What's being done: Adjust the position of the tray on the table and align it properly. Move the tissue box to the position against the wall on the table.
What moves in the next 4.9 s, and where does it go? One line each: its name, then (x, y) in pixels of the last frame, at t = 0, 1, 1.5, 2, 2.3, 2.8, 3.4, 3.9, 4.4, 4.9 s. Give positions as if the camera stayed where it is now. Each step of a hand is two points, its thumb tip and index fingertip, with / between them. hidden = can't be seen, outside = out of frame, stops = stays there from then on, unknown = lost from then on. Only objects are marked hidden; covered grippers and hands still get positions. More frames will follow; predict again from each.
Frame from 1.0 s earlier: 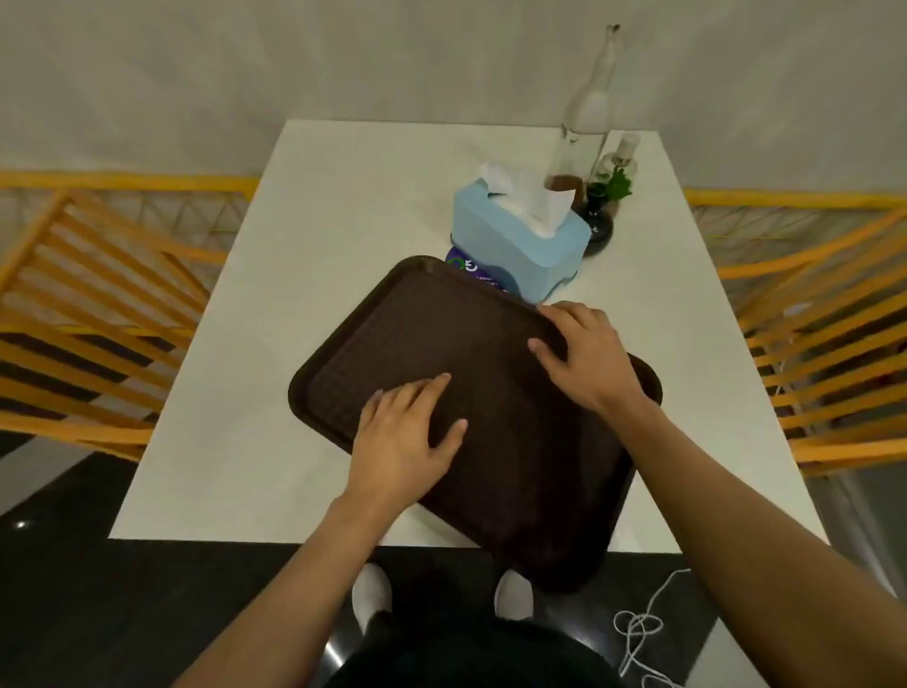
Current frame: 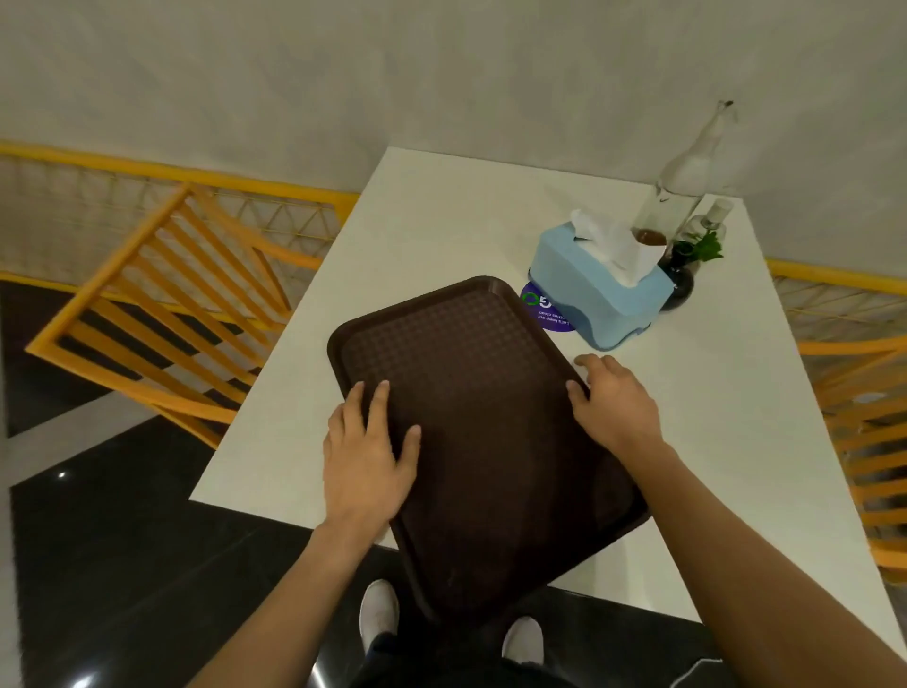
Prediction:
dark brown plastic tray: (486, 437) (440, 405) (426, 380) (418, 364) (411, 340) (412, 325) (409, 331) (402, 331) (397, 314) (397, 314)
left hand: (415, 426)/(380, 383) (332, 384)/(324, 346) (320, 349)/(316, 316) (311, 322)/(307, 297) (307, 293)/(305, 271) (312, 278)/(312, 256) (307, 284)/(304, 260) (320, 280)/(315, 252) (514, 272)/(499, 212) (568, 285)/(562, 231)
right hand: (573, 380)/(579, 363) (521, 376)/(541, 342) (506, 357)/(521, 331) (494, 334)/(510, 313) (482, 315)/(498, 295) (485, 305)/(501, 287) (483, 312)/(499, 292) (488, 303)/(513, 290) (611, 274)/(645, 256) (599, 309)/(658, 280)

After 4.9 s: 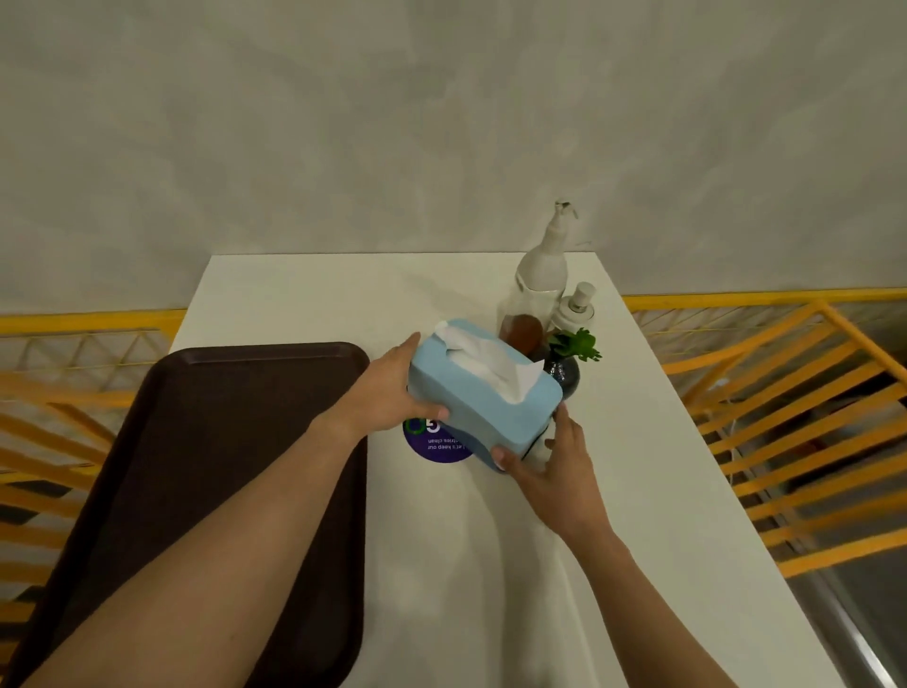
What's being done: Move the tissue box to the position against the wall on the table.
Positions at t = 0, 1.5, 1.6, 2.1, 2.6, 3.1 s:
light blue tissue box: (483, 393) (339, 284) (318, 281) (262, 265) (255, 256) (252, 254)
left hand: (451, 415)/(432, 344) (318, 300)/(284, 268) (298, 298)/(261, 268) (232, 279)/(201, 256) (212, 280)/(191, 251) (209, 277)/(190, 250)
right hand: (491, 448)/(545, 391) (357, 300)/(375, 258) (337, 292)/(355, 246) (283, 274)/(301, 237) (277, 263)/(296, 227) (274, 261)/(293, 228)

